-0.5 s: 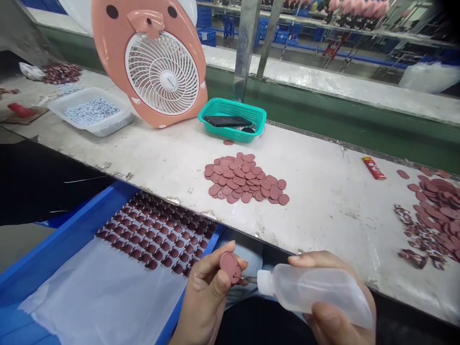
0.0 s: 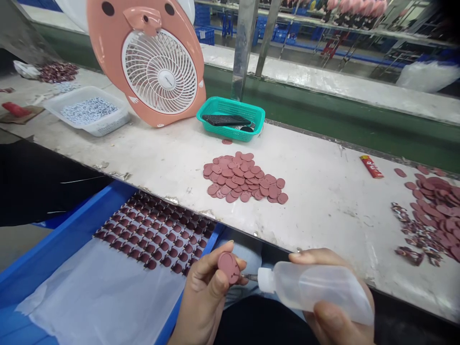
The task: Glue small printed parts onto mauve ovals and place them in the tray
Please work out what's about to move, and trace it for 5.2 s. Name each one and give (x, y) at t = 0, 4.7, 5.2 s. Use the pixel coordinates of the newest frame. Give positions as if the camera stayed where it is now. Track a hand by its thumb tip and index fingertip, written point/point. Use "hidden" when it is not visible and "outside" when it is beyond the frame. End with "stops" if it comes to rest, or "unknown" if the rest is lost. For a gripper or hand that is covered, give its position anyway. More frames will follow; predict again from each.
translucent glue bottle: (318, 289) (278, 154) (278, 154)
right hand: (324, 306)/(301, 262) (264, 105)/(265, 104) (247, 97)/(249, 96)

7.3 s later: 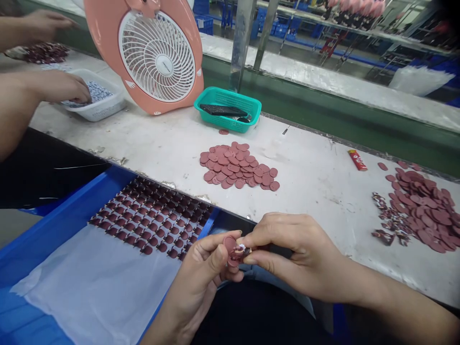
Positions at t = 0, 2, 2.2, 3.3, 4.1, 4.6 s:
mauve oval: (231, 250) (225, 272) (221, 261) (222, 258) (204, 226) (147, 250)
small printed part: (241, 251) (236, 296) (230, 270) (228, 265) (198, 236) (142, 255)
left hand: (226, 245)/(238, 236) (230, 282)/(234, 256) (219, 261)/(231, 248) (221, 257)/(229, 246) (210, 236)/(201, 239) (155, 246)/(153, 248)
right hand: (245, 256)/(236, 253) (240, 286)/(229, 284) (239, 286)/(227, 257) (231, 269)/(223, 264) (212, 242)/(202, 233) (215, 269)/(207, 266)

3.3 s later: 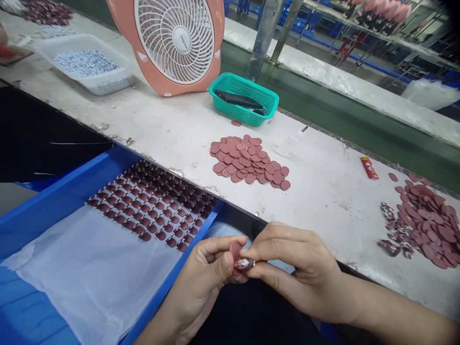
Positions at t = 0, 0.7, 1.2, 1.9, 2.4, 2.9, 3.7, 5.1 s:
translucent glue bottle: (290, 141) (290, 141) (290, 141) (290, 141) (290, 141) (283, 146) (287, 179) (359, 270)
mauve oval: (236, 255) (214, 219) (148, 237) (152, 246) (150, 247) hidden hidden hidden
small printed part: (244, 264) (207, 229) (142, 241) (143, 250) hidden hidden hidden hidden
left hand: (237, 254)/(243, 243) (221, 230)/(210, 232) (156, 234)/(153, 235) (154, 244)/(149, 244) (146, 238)/(143, 236) (210, 169)/(212, 163) (224, 173)/(226, 172) (252, 240)/(244, 222)
right hand: (249, 268)/(240, 262) (221, 236)/(213, 226) (222, 265)/(215, 261) (239, 248)/(235, 245) (290, 195)/(287, 189) (277, 148)/(282, 142) (265, 184)/(267, 178) (354, 287)/(325, 241)

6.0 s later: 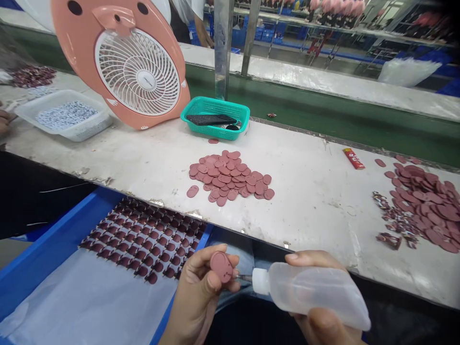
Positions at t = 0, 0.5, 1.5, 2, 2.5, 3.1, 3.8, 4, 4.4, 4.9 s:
translucent glue bottle: (313, 292) (315, 291) (291, 159) (290, 168) stops
mauve oval: (221, 267) (221, 270) hidden hidden hidden (220, 270) (222, 272) (220, 273) (219, 281) (213, 282)
small printed part: (271, 115) (271, 115) (271, 115) (328, 108) (337, 99) (220, 269) (218, 298) (211, 305) hidden hidden
right hand: (320, 311)/(294, 261) (318, 307)/(294, 261) (285, 160)/(283, 155) (314, 111)/(316, 110) (325, 120)/(320, 121) (233, 268)/(228, 260) (235, 280)/(224, 278) (234, 284)/(218, 285) (235, 298)/(219, 300) (228, 296)/(206, 300)

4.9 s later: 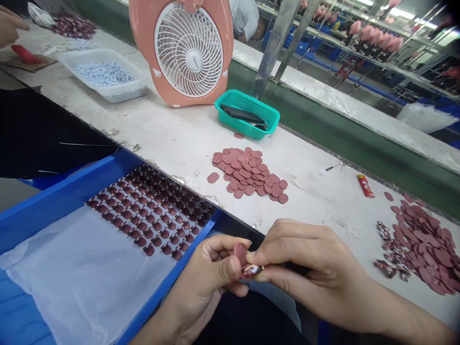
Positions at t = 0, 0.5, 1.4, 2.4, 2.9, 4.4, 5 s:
translucent glue bottle: (310, 178) (310, 178) (310, 178) (310, 178) (310, 178) (278, 235) (323, 241)
mauve oval: (241, 258) (237, 253) (219, 220) (157, 262) (159, 259) (163, 255) (163, 255)
small printed part: hidden hidden (195, 242) (145, 264) (150, 263) hidden hidden
mauve oval: (213, 177) (213, 177) (213, 177) (213, 177) (213, 177) (249, 241) (224, 243)
left hand: (243, 259)/(245, 249) (229, 253)/(242, 249) (221, 240)/(209, 234) (154, 261)/(153, 261) (154, 259)/(154, 260) (249, 250)/(255, 240) (221, 234)/(231, 227)
right hand: (258, 272)/(245, 269) (257, 269)/(242, 252) (224, 243)/(217, 231) (251, 253)/(246, 251) (263, 245)/(258, 242) (250, 242)/(251, 236) (317, 248)/(302, 225)

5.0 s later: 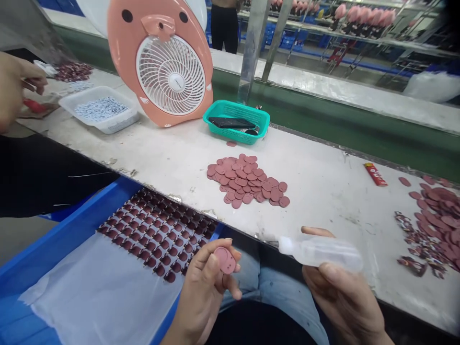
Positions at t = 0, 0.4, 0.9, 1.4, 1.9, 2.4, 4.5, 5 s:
translucent glue bottle: (322, 253) (343, 303) (326, 302) (337, 306) (325, 301) (325, 294) (302, 198) hidden
mauve oval: (225, 260) (233, 268) (233, 269) (231, 269) (231, 270) (232, 271) hidden hidden
small printed part: (259, 106) (259, 106) (259, 106) (259, 106) (259, 106) (259, 106) (356, 115) hidden
left hand: (216, 255)/(229, 244) (228, 266)/(239, 246) (227, 269)/(237, 250) stops
right hand: (319, 259)/(302, 234) (341, 325)/(304, 265) (331, 313)/(305, 269) (332, 322)/(312, 271) (321, 312)/(303, 268) (319, 304)/(302, 260) (340, 124)/(336, 127) unknown

